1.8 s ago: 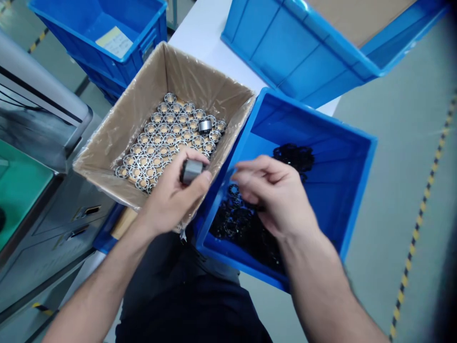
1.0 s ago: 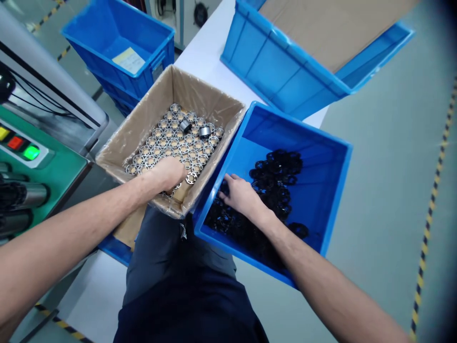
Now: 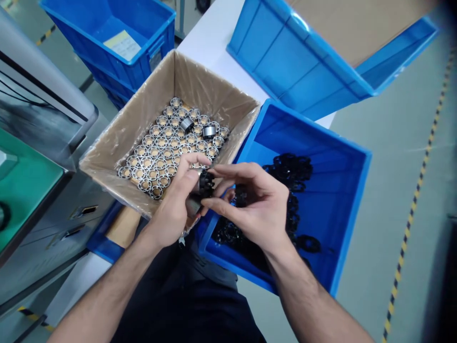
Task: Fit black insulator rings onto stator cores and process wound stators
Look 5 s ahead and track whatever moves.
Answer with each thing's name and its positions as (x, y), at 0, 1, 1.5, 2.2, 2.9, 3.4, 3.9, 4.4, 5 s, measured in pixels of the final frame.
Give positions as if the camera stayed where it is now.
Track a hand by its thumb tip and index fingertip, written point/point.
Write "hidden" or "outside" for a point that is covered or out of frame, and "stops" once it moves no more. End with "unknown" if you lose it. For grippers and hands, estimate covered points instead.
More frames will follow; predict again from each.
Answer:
steel stator core: (198, 182) (185, 186) (199, 178) (210, 184) (177, 120) stops
steel stator core: (193, 204) hidden hidden hidden hidden (194, 178) (196, 195) (199, 184) (200, 189)
black insulator ring: (207, 182) (189, 177) hidden hidden hidden hidden hidden hidden hidden
black insulator ring: hidden (257, 195) (230, 183) (218, 191) hidden hidden hidden hidden hidden
black insulator ring: hidden hidden hidden hidden (245, 188) (257, 180) (225, 186) (216, 187) (207, 191)
left hand: (198, 165)/(211, 167) (215, 176)/(205, 189) (214, 167)/(216, 173) (214, 178)/(227, 176) (225, 167)/(207, 132) (196, 151)/(208, 173) (231, 210)/(213, 191) (196, 167)/(209, 180) (193, 163)/(213, 186)
right hand: (195, 202)/(210, 175) (259, 173)/(243, 168) (229, 180)/(226, 175) (219, 187)/(216, 194) (242, 194)/(240, 187) (257, 181)/(254, 173) (219, 194)/(226, 186) (209, 206)/(224, 181) (207, 206)/(203, 207)

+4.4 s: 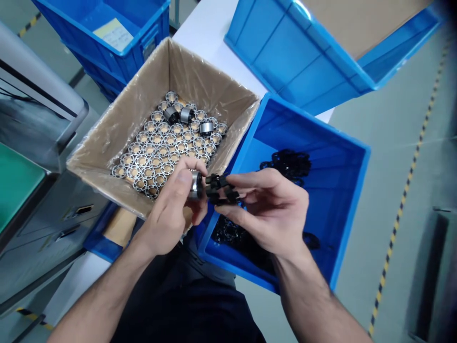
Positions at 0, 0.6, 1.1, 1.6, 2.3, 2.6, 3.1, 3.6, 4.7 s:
steel stator core: (195, 185) (196, 190) (198, 189) (199, 196) (199, 195) (199, 194) (184, 183) (202, 181) hidden
black insulator ring: (214, 188) (204, 192) (206, 191) (209, 196) (206, 194) (208, 195) (201, 188) (195, 181) hidden
black insulator ring: (231, 194) hidden hidden hidden hidden hidden (223, 187) (216, 181) hidden
left hand: (192, 166)/(206, 180) (189, 162)/(210, 185) (198, 163)/(214, 180) (202, 172)/(221, 176) (198, 169)/(220, 178) (196, 170)/(220, 184) (187, 141)/(197, 150) (199, 162)/(214, 176) (192, 137)/(185, 104)
right hand: (206, 208)/(222, 182) (204, 208)/(199, 210) (204, 209)/(202, 206) (205, 212)/(205, 206) (207, 206)/(203, 209) (201, 213)/(205, 207) (212, 209)/(233, 166) (203, 200)/(228, 174) (245, 176)/(242, 167)

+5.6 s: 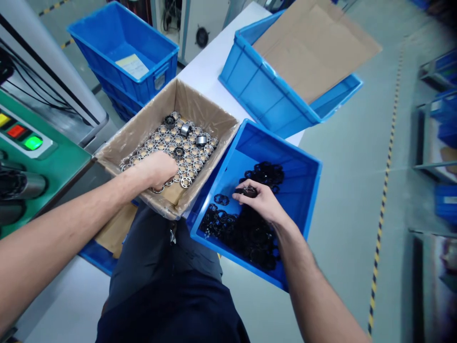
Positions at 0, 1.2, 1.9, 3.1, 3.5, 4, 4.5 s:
steel stator core: hidden (192, 188) (187, 189) (188, 186) (181, 181) (174, 176) (168, 171)
black insulator ring: (248, 191) (202, 167) (198, 173) hidden hidden (183, 171) hidden
black insulator ring: hidden (219, 169) (217, 178) (201, 167) (202, 172) (198, 169) hidden
left hand: (161, 183)/(165, 182) (192, 156)/(208, 162) (193, 160)/(202, 160) (189, 158)/(200, 163) (195, 157)/(206, 163) (205, 165)/(207, 160) (193, 179)/(190, 151)
right hand: (227, 194)/(237, 190) (194, 180)/(204, 155) (194, 183)/(198, 163) (196, 179)/(202, 163) (192, 186)/(201, 167) (190, 185)/(194, 166) (235, 149)/(224, 153)

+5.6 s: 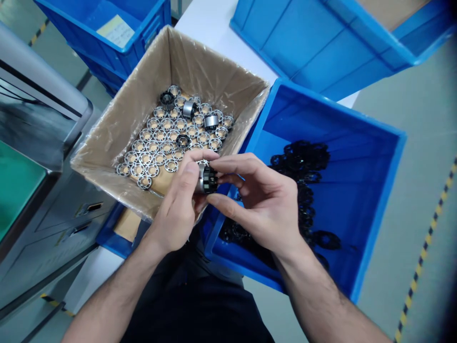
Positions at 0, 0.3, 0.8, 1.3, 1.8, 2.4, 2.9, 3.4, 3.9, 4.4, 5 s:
steel stator core: (201, 178) (202, 179) (205, 182) (182, 174) (195, 165) (198, 178) (202, 180) (205, 181) (183, 172) (165, 190) (165, 190)
black insulator ring: (210, 179) (211, 179) (213, 182) (190, 175) hidden hidden hidden hidden hidden hidden hidden
left hand: (196, 156)/(214, 161) (199, 158)/(218, 165) (200, 162)/(216, 163) (182, 136)/(184, 172) (204, 150)/(206, 145) (186, 153)/(211, 157) (200, 155)/(217, 164) (201, 156)/(223, 166) (201, 181)/(198, 175) (143, 181)/(146, 171) (179, 153)/(172, 137)
right hand: (201, 201)/(212, 168) (203, 201)/(216, 170) (201, 206)/(215, 175) (288, 129)/(283, 127) (235, 162)/(234, 153) (191, 204)/(204, 169) (195, 203)/(215, 170) (196, 204)/(219, 176) (223, 172)/(230, 161) (221, 211)/(223, 201) (262, 163)/(253, 147)

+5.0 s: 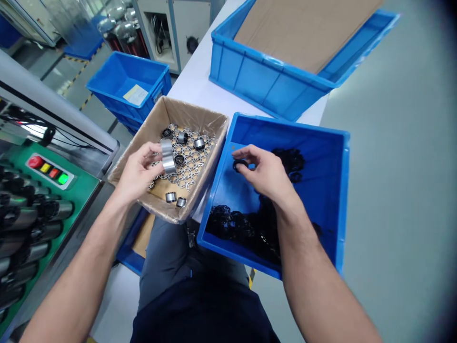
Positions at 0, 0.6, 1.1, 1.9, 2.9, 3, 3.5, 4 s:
steel stator core: (166, 149) (193, 180) (192, 179) (181, 182) (191, 175) (192, 176) (189, 178) hidden
steel stator core: (169, 165) (190, 194) (190, 194) hidden (189, 191) (189, 193) (187, 195) hidden
black insulator ring: (241, 165) (197, 181) (198, 181) (184, 176) hidden hidden hidden hidden
black insulator ring: hidden (211, 182) (209, 184) (227, 179) (194, 175) (196, 176) (193, 177) hidden
left hand: (171, 165)/(168, 157) (183, 169)/(202, 176) (185, 168)/(208, 174) (172, 159)/(191, 178) (187, 164)/(201, 168) (189, 165)/(202, 170) (185, 169)/(203, 173) (183, 189)/(177, 165)
right hand: (236, 169)/(229, 158) (203, 179)/(200, 173) (208, 181)/(192, 183) (211, 168)/(211, 161) (187, 194)/(194, 174) (187, 191)/(196, 175) (185, 192)/(193, 181) (318, 260)/(261, 229)

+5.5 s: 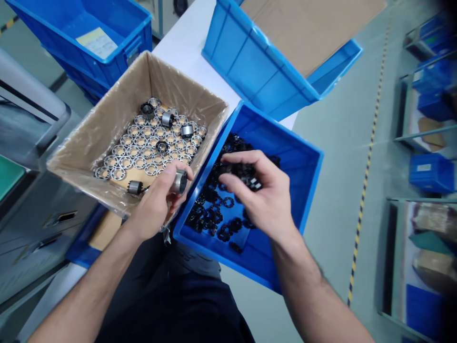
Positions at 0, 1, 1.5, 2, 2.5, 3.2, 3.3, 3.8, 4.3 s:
steel stator core: (178, 181) (177, 183) (183, 187) (166, 179) (173, 195) (183, 182) (183, 184) (184, 186) hidden
black insulator ring: hidden (188, 184) (191, 188) (184, 187) (176, 187) hidden hidden hidden hidden
bunch of black insulator rings: (244, 177) (216, 194) (218, 193) (227, 196) (223, 196) (218, 193) (219, 193) (223, 195) (262, 166)
left hand: (177, 161)/(191, 183) (177, 176)/(196, 163) (182, 180)/(200, 164) (185, 161)/(189, 165) (215, 207)/(195, 198) (174, 169)/(191, 168) (176, 172)/(193, 170) (181, 172)/(199, 169) unknown
right hand: (216, 174)/(223, 161) (180, 200)/(185, 179) (182, 204)/(191, 182) (187, 204)/(207, 195) (186, 202)/(206, 185) (181, 199)/(191, 177) (182, 200)/(191, 181) (183, 205)/(189, 185) (231, 154)/(226, 150)

